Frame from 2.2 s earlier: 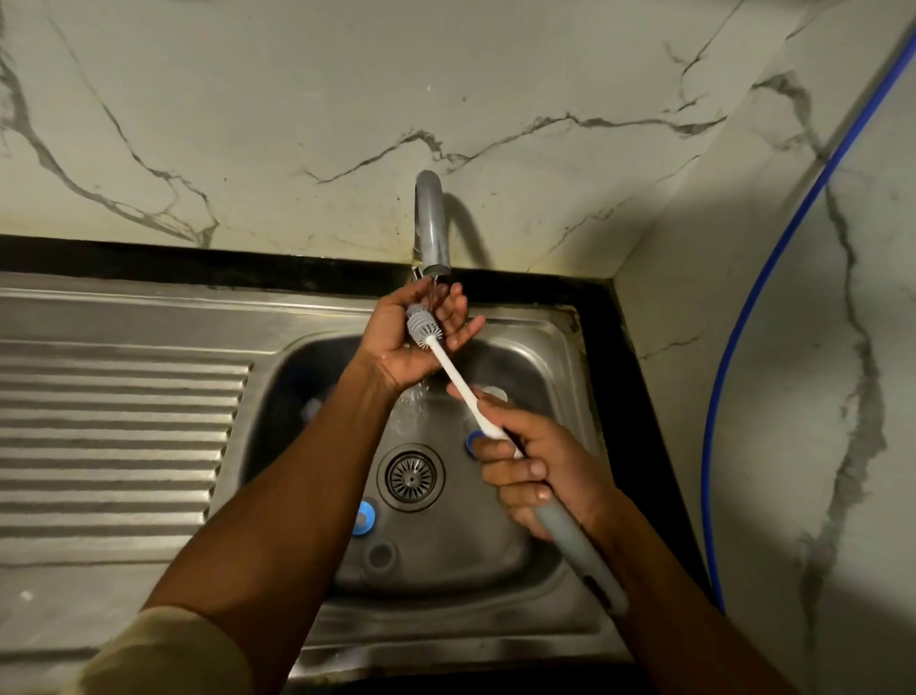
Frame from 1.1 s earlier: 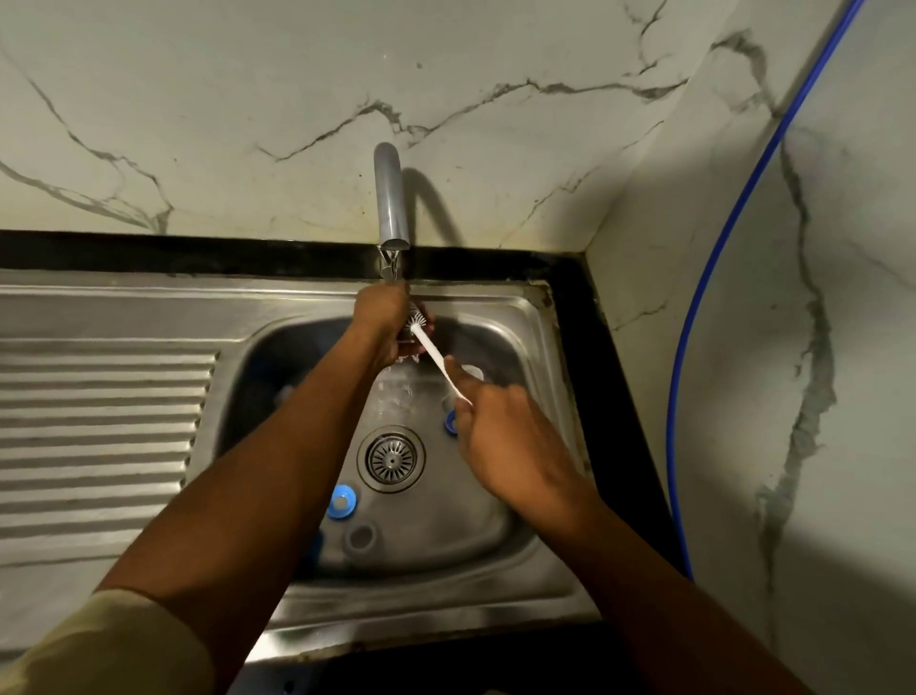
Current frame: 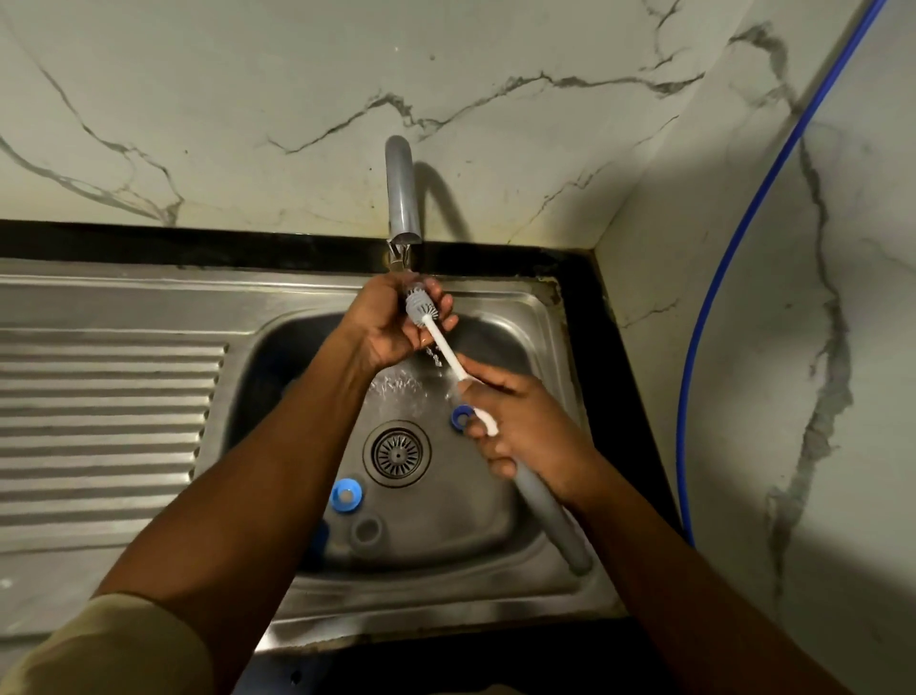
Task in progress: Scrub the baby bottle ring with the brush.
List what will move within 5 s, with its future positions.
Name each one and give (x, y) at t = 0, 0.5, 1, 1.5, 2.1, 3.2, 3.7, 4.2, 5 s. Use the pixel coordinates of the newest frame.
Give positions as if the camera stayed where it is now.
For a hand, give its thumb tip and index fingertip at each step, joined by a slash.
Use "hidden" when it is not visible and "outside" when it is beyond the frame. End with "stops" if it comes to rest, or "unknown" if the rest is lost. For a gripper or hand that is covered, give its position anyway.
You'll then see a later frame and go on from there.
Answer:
grey and white bottle brush: (491, 426) (482, 409) (471, 398) (449, 423) (467, 404) (456, 408) (458, 409) (459, 407) (453, 426)
clear baby bottle nipple: (412, 295) (402, 286) (413, 287) (391, 287) (402, 289) (396, 299) (401, 299) (405, 304) (388, 297)
left hand: (417, 282)/(432, 287) (420, 294)/(419, 286) (413, 294)/(415, 286) (385, 270)/(394, 275) (387, 270)/(412, 280) (387, 275)/(404, 289) (399, 282)/(407, 284) (403, 285)/(410, 292) (387, 274)/(395, 285)
right hand: (466, 384)/(452, 351) (462, 369)/(463, 326) (453, 358)/(450, 321) (429, 379)/(423, 338) (446, 365)/(441, 322) (438, 373)/(430, 328) (437, 373)/(431, 324) (438, 368)/(432, 323) (424, 388)/(414, 336)

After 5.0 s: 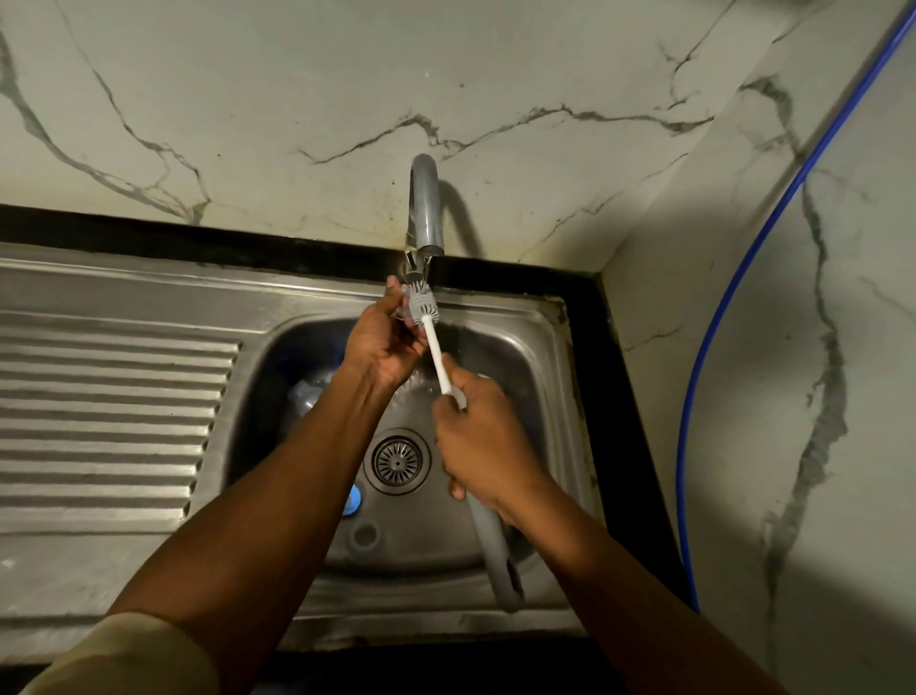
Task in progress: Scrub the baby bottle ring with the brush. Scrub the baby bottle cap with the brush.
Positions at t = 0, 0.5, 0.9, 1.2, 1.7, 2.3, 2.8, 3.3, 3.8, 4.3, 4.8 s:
grey and white bottle brush: (464, 433) (475, 397) (473, 428) (468, 429) (463, 406) (478, 450) (505, 458) (499, 456) (493, 455) (484, 444) (495, 425)
clear baby bottle nipple: (405, 305) (435, 314) (427, 316) (414, 315) (430, 318) (417, 392) (406, 471) (396, 545) stops
light blue bottle ring: (352, 500) (352, 500) (352, 500) (352, 500) (352, 500) (352, 500) (352, 500) (352, 500) (369, 456) (438, 326) (423, 281)
left hand: (405, 284)/(412, 295) (428, 291)/(438, 307) (423, 293)/(433, 303) (415, 291)/(426, 303) (426, 315)/(432, 309) (413, 384)/(421, 377) (407, 521)/(405, 513) (395, 485)/(399, 486) (357, 460)/(349, 459) (413, 330)/(415, 326) (403, 297)/(425, 290)
right hand: (438, 394)/(431, 344) (465, 364)/(439, 340) (455, 389)/(443, 344) (450, 394)/(440, 348) (443, 376)/(440, 332) (465, 421)/(453, 372) (493, 427)/(483, 391) (487, 427)/(474, 393) (482, 424)/(471, 385) (468, 411)/(449, 377) (468, 391)/(446, 359)

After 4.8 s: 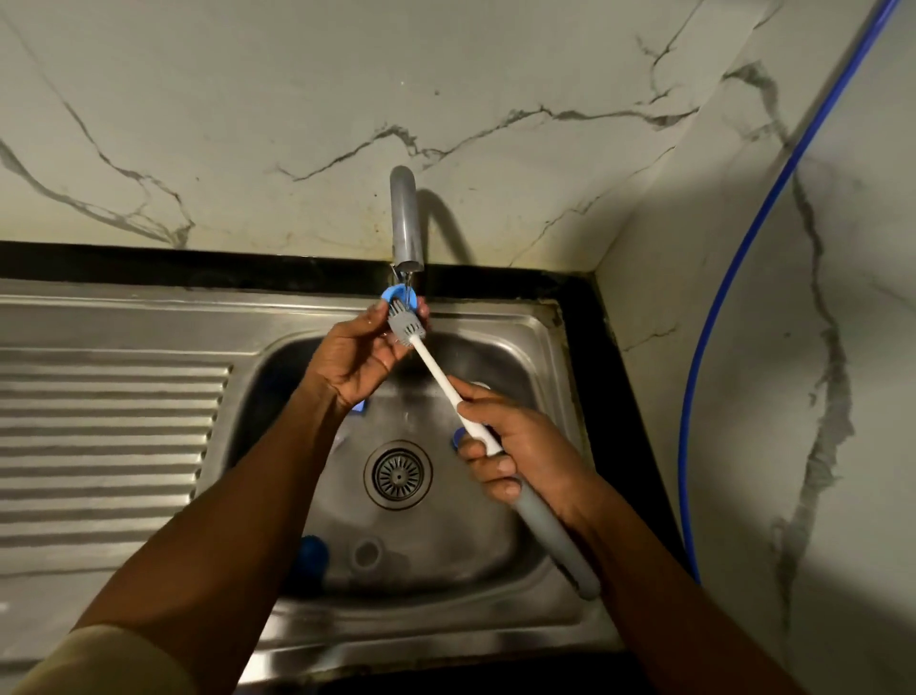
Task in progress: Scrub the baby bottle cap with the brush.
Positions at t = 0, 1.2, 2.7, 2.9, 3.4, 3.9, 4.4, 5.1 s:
grey and white bottle brush: (487, 441) (493, 420) (484, 457) (504, 422) (506, 434) (464, 462) (467, 416) (468, 417)
light blue bottle ring: (399, 301) (408, 308) (412, 335) (409, 318) (401, 339) (400, 345) (417, 345) (415, 339)
left hand: (389, 312)/(413, 303) (404, 289)/(420, 296) (407, 314)/(418, 323) (404, 296)/(421, 309) (405, 335)/(404, 319) (398, 330)/(408, 325) (416, 325)/(427, 324) (412, 314)/(423, 312)
right hand: (456, 408)/(433, 375) (476, 390)/(462, 352) (456, 425)/(433, 391) (488, 386)/(468, 354) (484, 395)/(471, 358) (444, 421)/(431, 379) (451, 382)/(441, 356) (452, 381)/(442, 345)

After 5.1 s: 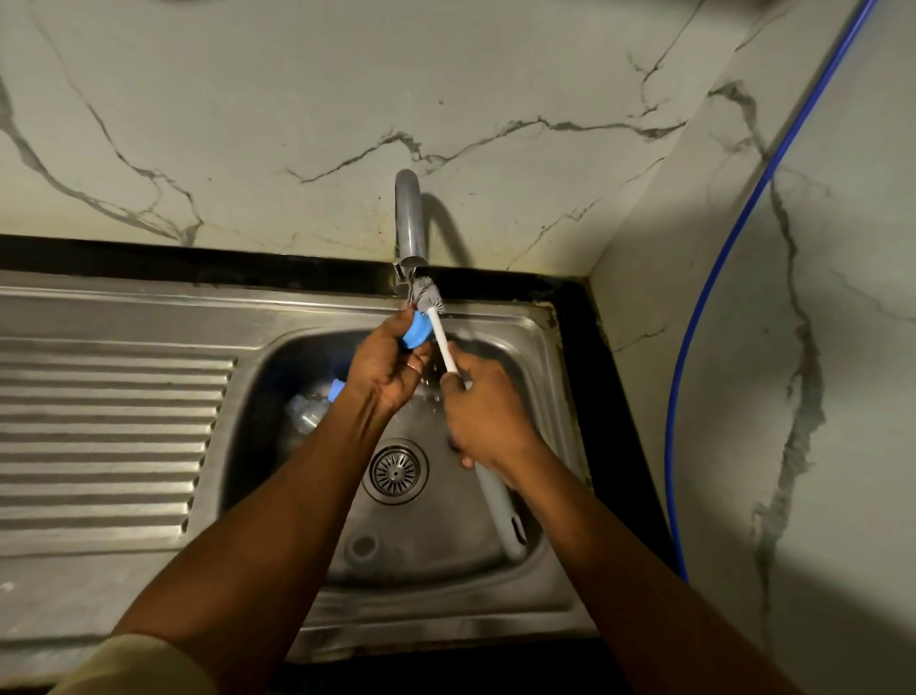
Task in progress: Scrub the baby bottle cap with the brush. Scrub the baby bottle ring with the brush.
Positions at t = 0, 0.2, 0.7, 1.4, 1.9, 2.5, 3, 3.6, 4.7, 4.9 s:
grey and white bottle brush: (465, 407) (462, 429) (464, 422) (458, 419) (470, 433) (456, 441) (468, 411) (459, 443) (511, 472) (507, 470)
light blue bottle ring: (417, 330) (405, 332) (407, 329) (397, 324) (409, 334) (393, 336) (408, 330) (393, 326) (431, 552) (415, 552)
left hand: (413, 310)/(423, 309) (404, 305)/(416, 308) (408, 314)/(418, 309) (391, 312)/(399, 302) (407, 317)/(419, 317) (391, 318)/(405, 318) (404, 334)/(413, 315) (397, 316)/(405, 308) (420, 556)/(414, 548) (414, 538)/(415, 523)
right hand: (451, 371)/(441, 338) (445, 394)/(434, 355) (447, 383)/(441, 345) (439, 385)/(433, 345) (452, 395)/(442, 352) (436, 407)/(423, 373) (451, 381)/(447, 345) (434, 409)/(429, 360) (497, 441)/(487, 409) (494, 439)/(484, 406)

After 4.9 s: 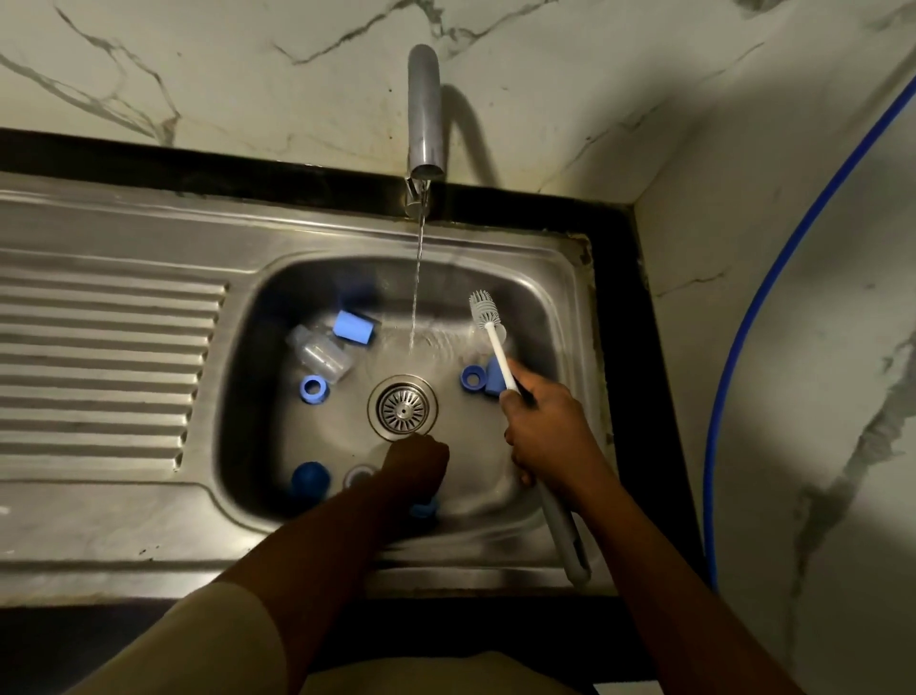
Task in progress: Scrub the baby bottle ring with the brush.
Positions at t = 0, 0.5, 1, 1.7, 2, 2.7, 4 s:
grey and white bottle brush: (524, 426) (489, 417) (476, 420) (479, 395) (496, 359) (493, 371) (507, 379)
dark blue bottle cap: (309, 481) (335, 441) (363, 397) (414, 248) (405, 225) (413, 229) (435, 248)
left hand: (420, 479)/(422, 463) (336, 441)/(320, 428) (365, 383)/(367, 385) (408, 213)/(435, 236) (414, 194)/(442, 200) (425, 201)/(440, 199) (431, 221)/(434, 229)
right hand: (512, 391)/(503, 353) (473, 382)/(460, 345) (457, 384)/(448, 349) (456, 334)/(448, 296) (465, 300)/(433, 290) (461, 333)/(443, 297) (479, 335)/(464, 301)

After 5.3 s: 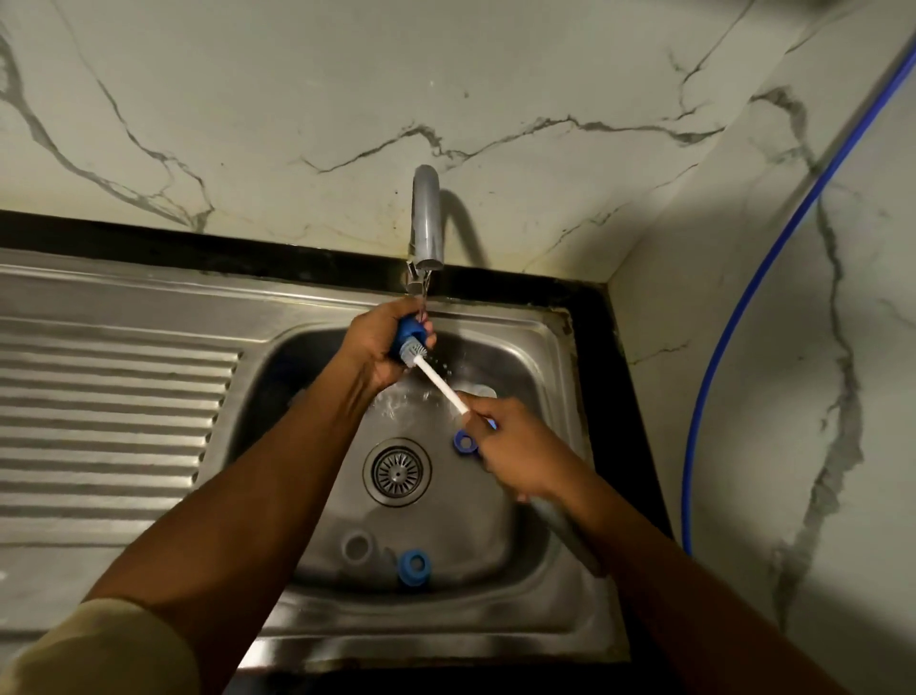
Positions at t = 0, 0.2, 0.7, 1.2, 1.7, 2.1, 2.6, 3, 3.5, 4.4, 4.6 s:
grey and white bottle brush: (491, 444) (495, 436) (500, 430) (477, 446) (464, 452) (474, 435) (470, 432) (466, 451) (474, 435) (451, 463) (452, 432)
dark blue bottle cap: (409, 337) (420, 319) (427, 325) (384, 322) (397, 325) (405, 322) (402, 324) (393, 320) (408, 317) (394, 330) (397, 319)
left hand: (427, 300)/(429, 305) (421, 295)/(425, 298) (428, 305)/(429, 305) (407, 298)/(387, 312) (393, 291)/(414, 309) (388, 297)/(410, 309) (415, 287)/(421, 296) (389, 300)/(402, 309) (399, 274)/(423, 299) (411, 272)/(424, 303) (408, 268)/(422, 299)
right hand: (467, 412)/(445, 393) (471, 398)/(457, 373) (477, 395)/(459, 369) (469, 425)/(455, 383) (448, 413)/(430, 389) (455, 402)/(437, 371) (450, 386)/(434, 363) (444, 411)/(424, 396) (456, 393)/(441, 371) (433, 413)/(425, 382) (438, 391)/(425, 365)

